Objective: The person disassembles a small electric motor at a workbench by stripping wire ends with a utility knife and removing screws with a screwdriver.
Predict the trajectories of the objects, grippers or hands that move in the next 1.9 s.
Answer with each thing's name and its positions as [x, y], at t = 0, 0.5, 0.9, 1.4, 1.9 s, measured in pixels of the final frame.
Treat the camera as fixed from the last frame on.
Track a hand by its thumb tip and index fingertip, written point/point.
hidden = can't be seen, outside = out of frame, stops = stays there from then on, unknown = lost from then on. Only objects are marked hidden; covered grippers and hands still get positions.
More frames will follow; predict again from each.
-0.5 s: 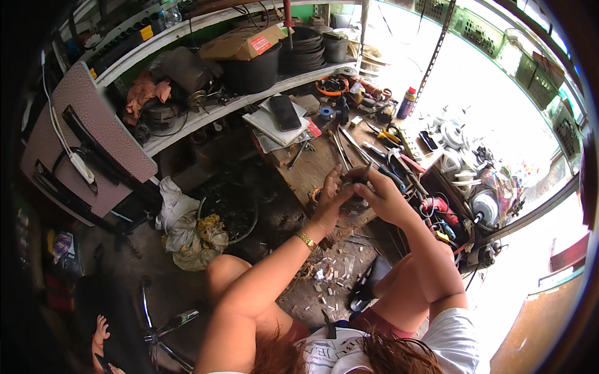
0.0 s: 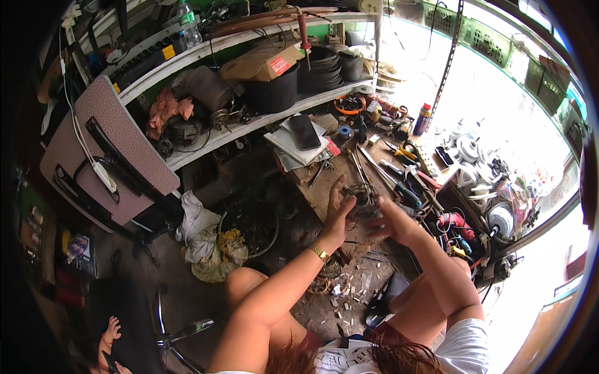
small metal electric motor housing: [361, 200] [359, 208] [358, 209] [351, 205] [329, 194]
left hand: [354, 198]/[344, 177] [359, 207]/[344, 185] [359, 211]/[344, 187] [354, 210]/[339, 189] [314, 188]/[324, 185]
right hand: [378, 199]/[373, 194] [371, 198]/[364, 199] [370, 200]/[363, 198] [366, 198]/[360, 192] [372, 198]/[372, 182]

